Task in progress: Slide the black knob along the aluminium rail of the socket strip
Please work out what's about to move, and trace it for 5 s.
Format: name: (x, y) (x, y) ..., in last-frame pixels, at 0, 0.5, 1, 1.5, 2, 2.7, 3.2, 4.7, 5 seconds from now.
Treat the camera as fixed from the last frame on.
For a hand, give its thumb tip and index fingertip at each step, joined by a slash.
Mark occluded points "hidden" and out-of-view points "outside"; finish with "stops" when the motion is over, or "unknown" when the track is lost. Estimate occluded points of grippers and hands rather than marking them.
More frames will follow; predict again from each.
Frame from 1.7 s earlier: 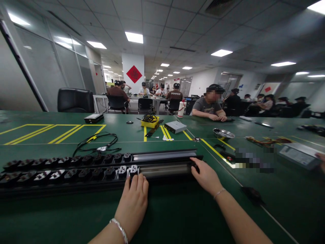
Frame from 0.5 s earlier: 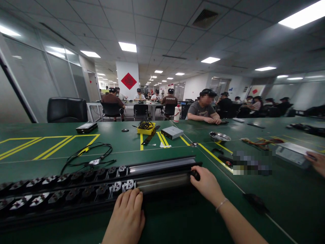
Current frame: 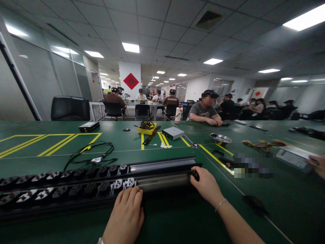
right hand: (193, 176)/(191, 172) (194, 176)/(192, 171) (194, 176)/(193, 171) (195, 177)/(192, 172) (195, 177)/(193, 170) (196, 176)/(194, 171) (196, 176)/(195, 171) (198, 175)/(196, 168) (198, 174)/(197, 168)

